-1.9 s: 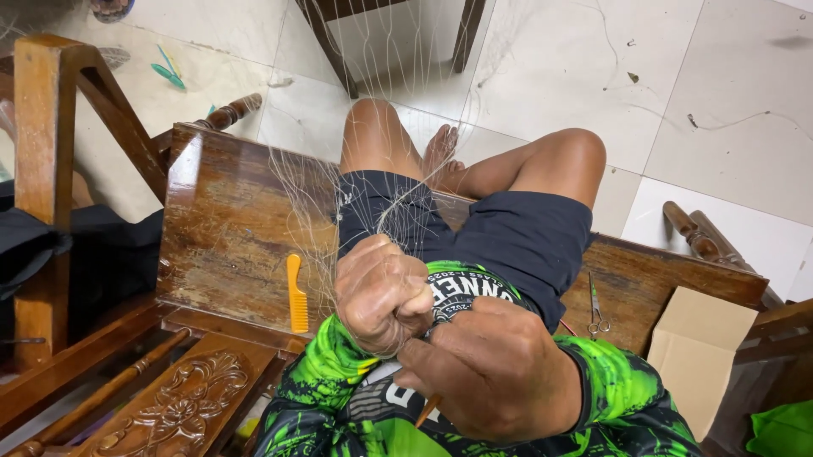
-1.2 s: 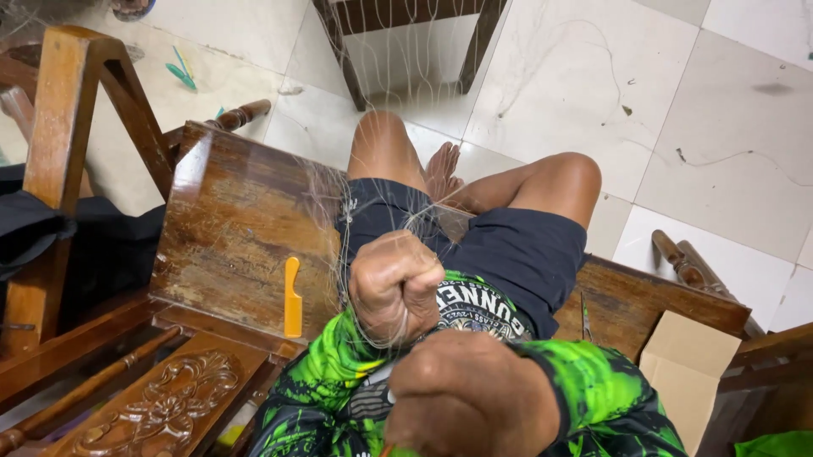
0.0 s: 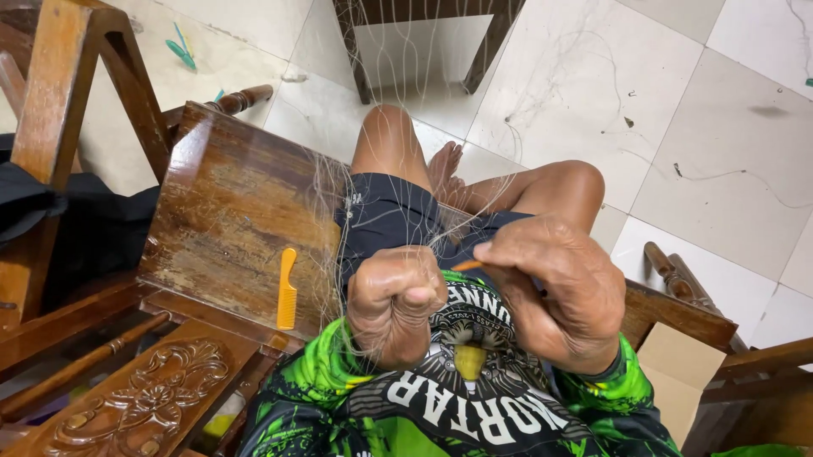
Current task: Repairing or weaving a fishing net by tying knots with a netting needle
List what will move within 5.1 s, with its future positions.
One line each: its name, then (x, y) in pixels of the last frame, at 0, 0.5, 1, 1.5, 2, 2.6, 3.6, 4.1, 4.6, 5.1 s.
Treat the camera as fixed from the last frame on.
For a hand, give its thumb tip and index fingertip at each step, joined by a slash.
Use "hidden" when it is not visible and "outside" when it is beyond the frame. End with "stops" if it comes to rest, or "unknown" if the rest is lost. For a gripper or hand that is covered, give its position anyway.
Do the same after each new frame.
orange netting needle: (470, 265) (453, 262) (458, 285) (468, 268) (743, 372) (689, 293) (521, 304) (534, 304) (618, 322) (629, 367)
clear nylon fishing net: (387, 203) (382, 204) (391, 202) (396, 196) (395, 195) (390, 196) (400, 194) stops
left hand: (427, 285)/(430, 308) (426, 289)/(432, 298) (430, 288)/(439, 285) (450, 271)/(449, 270) (452, 261)/(447, 262) (447, 282)/(437, 277) (445, 282)/(442, 277) (441, 271)/(442, 271) (446, 273)/(444, 270) (457, 267)/(446, 271)
right hand: (484, 258)/(491, 249) (473, 251)/(468, 245) (472, 271)/(460, 266) (458, 301)/(455, 290) (648, 345)/(641, 346) (599, 290)/(580, 286) (455, 292)/(457, 259) (476, 281)/(473, 279) (553, 310)/(526, 304) (557, 333)/(522, 321)

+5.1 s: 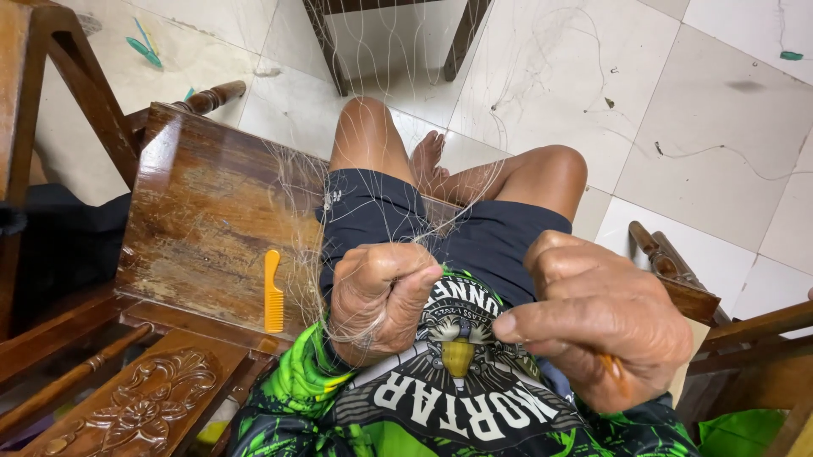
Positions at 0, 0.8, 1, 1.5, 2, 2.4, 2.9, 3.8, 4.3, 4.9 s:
orange netting needle: (610, 366) (538, 323) (524, 314) (511, 302) (493, 343) (499, 292) (531, 276) (529, 252) (515, 255) (535, 267)
clear nylon fishing net: (372, 193) (372, 188) (379, 189) (367, 194) (364, 191) (368, 192) (370, 188) (377, 185) (377, 180) (383, 177)
left hand: (436, 266)/(424, 271) (417, 285)/(415, 275) (412, 292)/(416, 274) (415, 281)/(417, 276) (392, 271)/(409, 270) (435, 280)/(410, 269) (413, 271)/(418, 271) (381, 261)/(376, 253) (391, 256)/(387, 253) (404, 260)/(397, 256)
right hand: (536, 334)/(500, 322) (432, 386)/(412, 351) (468, 308)/(459, 243) (458, 275)/(453, 274) (447, 340)/(438, 338) (429, 306)/(427, 255) (467, 269)/(462, 266) (474, 245)/(468, 246) (462, 248)/(454, 241) (466, 248)/(458, 236)

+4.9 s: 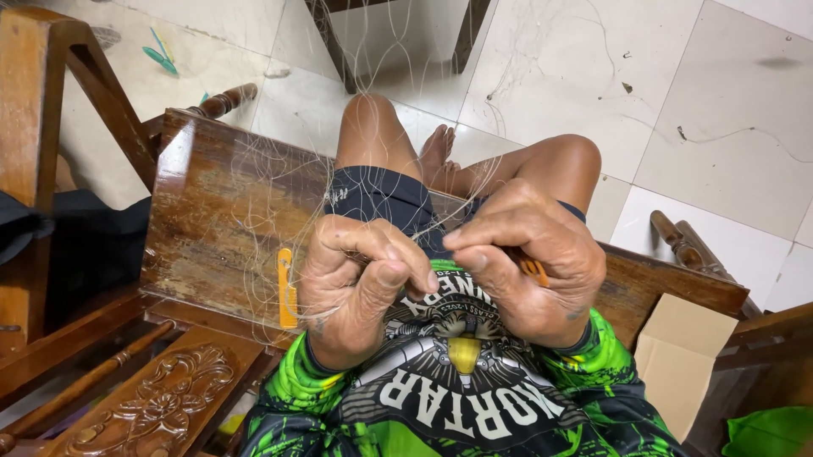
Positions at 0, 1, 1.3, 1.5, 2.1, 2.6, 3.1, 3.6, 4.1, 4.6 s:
orange netting needle: (531, 268) (539, 255) (536, 257) (544, 246) (541, 258) (558, 247) (546, 250) (562, 253) (617, 266) (654, 292)
clear nylon fishing net: (375, 180) (377, 171) (373, 176) (373, 178) (367, 180) (355, 179) (365, 179) (363, 181) (353, 186) (355, 186)
left hand: (395, 263)/(390, 258) (417, 272)/(403, 217) (423, 246)/(426, 241) (412, 258)/(417, 255) (430, 256)/(419, 244) (394, 243)/(403, 233) (373, 263)/(385, 261) (378, 258)/(385, 258) (387, 266)/(386, 258) (403, 269)/(396, 260)
right hand: (460, 250)/(453, 237) (475, 251)/(463, 258) (474, 250)/(461, 250) (484, 240)/(469, 244) (480, 246)/(467, 245) (497, 237)/(485, 242) (487, 241)/(473, 244) (497, 237)/(476, 234) (538, 244)/(517, 244) (584, 272)/(558, 268)

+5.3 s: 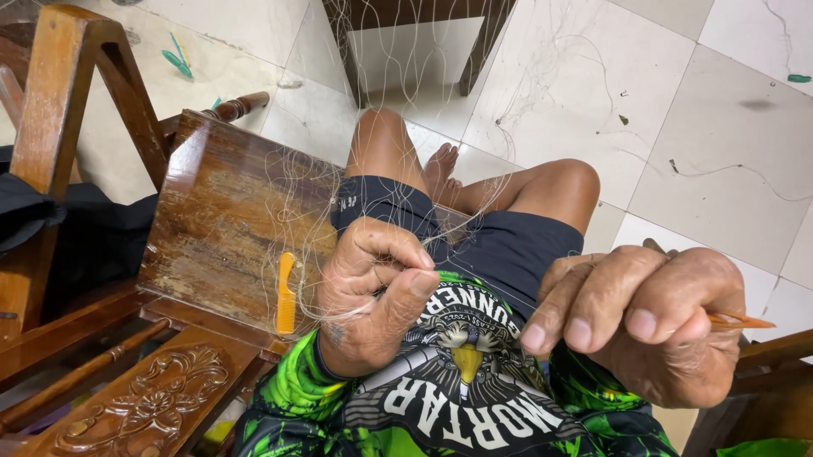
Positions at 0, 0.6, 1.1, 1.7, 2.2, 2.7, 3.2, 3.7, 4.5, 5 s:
orange netting needle: (729, 322) (689, 395) (589, 337) (513, 292) (439, 254) (440, 278) (446, 304) (664, 443) (579, 343) (639, 388)
clear nylon fishing net: (379, 184) (390, 184) (393, 187) (384, 194) (376, 198) (374, 198) (385, 198) (375, 201) (380, 196) (380, 193)
left hand: (427, 273)/(420, 263) (422, 282)/(435, 263) (454, 298)/(416, 282) (375, 314)/(415, 288) (373, 319)/(415, 310) (364, 301)/(417, 292) (406, 282)/(444, 298) (424, 289)/(445, 295) (447, 303)/(429, 288) (442, 296)/(431, 286)
right hand: (685, 315)/(636, 329) (621, 382)/(587, 402) (439, 454)/(426, 441) (499, 317)/(479, 277) (454, 260)/(431, 220) (458, 272)/(439, 247) (434, 310)/(433, 291) (615, 425)/(599, 411) (530, 296)/(512, 287) (574, 338)/(555, 317)

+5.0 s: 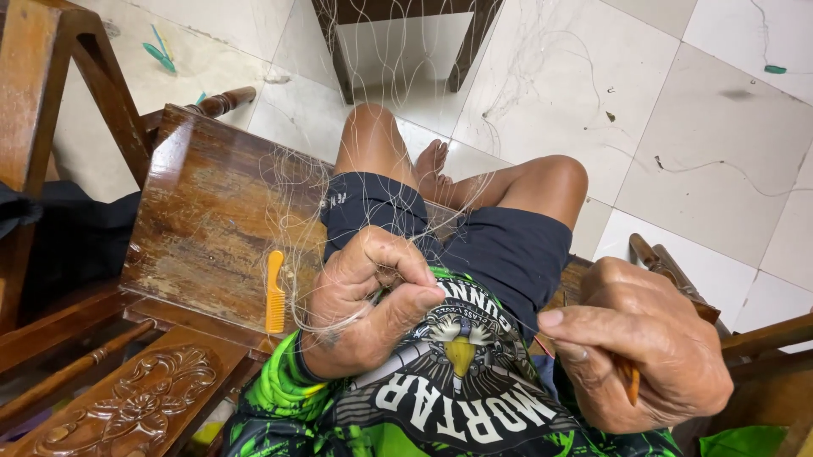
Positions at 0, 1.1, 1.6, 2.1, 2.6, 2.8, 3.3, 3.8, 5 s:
orange netting needle: (631, 380) (749, 424) (799, 425) (799, 412) (766, 328) (758, 312) (495, 274) (512, 276) (636, 338)
clear nylon fishing net: (372, 188) (370, 191) (371, 190) (374, 188) (372, 184) (376, 183) (393, 179) (406, 171) (377, 174)
left hand: (436, 292)/(424, 282) (448, 287)/(426, 285) (437, 277)/(424, 277) (436, 268)/(423, 266) (380, 246)/(396, 249) (383, 247)/(405, 248) (423, 273)/(437, 265) (420, 261)/(425, 252) (411, 230)/(424, 238)
right hand: (567, 331)/(548, 311) (673, 358)/(651, 346) (721, 359)/(696, 344) (726, 335)/(710, 325) (702, 276)/(673, 260) (675, 253)/(653, 250) (437, 285)/(429, 234) (454, 264)/(446, 256) (572, 316)/(551, 302)

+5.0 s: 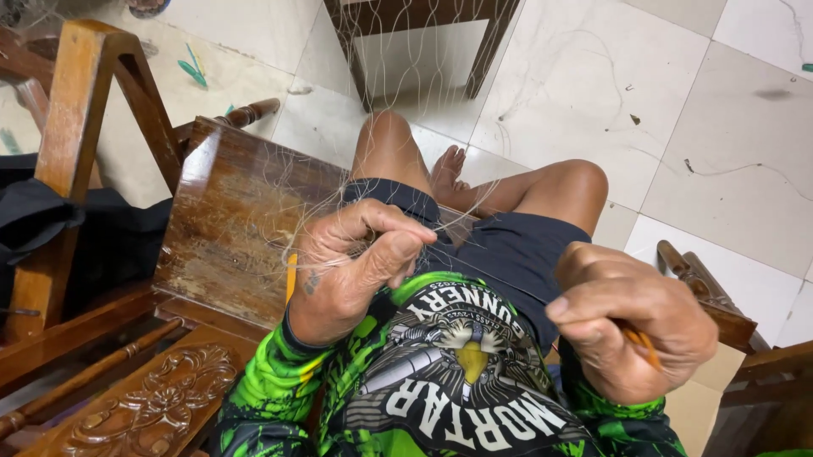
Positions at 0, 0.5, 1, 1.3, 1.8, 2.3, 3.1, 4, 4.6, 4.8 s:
orange netting needle: (639, 343) (744, 327) (733, 348) (678, 280) (690, 164) (475, 177) (473, 245) hidden hidden hidden
clear nylon fishing net: (381, 178) (369, 179) (376, 178) (377, 169) (368, 156) (358, 152) (365, 155) (392, 165) stops
left hand: (414, 232)/(428, 239) (397, 221)/(417, 230) (416, 238)/(427, 235) (392, 235)/(398, 238) (371, 250)/(376, 250) (392, 248)/(400, 251) (422, 232)/(424, 241) (410, 235)/(414, 230) (433, 235)/(432, 230) (445, 238)/(425, 230)
right hand: (573, 318)/(553, 305) (671, 297)/(650, 290) (655, 312)/(632, 298) (629, 282)/(640, 230) (686, 176)/(669, 138) (510, 177)/(494, 154) (378, 280)/(413, 283) (493, 304)/(476, 314) (439, 356)/(423, 362) (429, 366)/(415, 368)

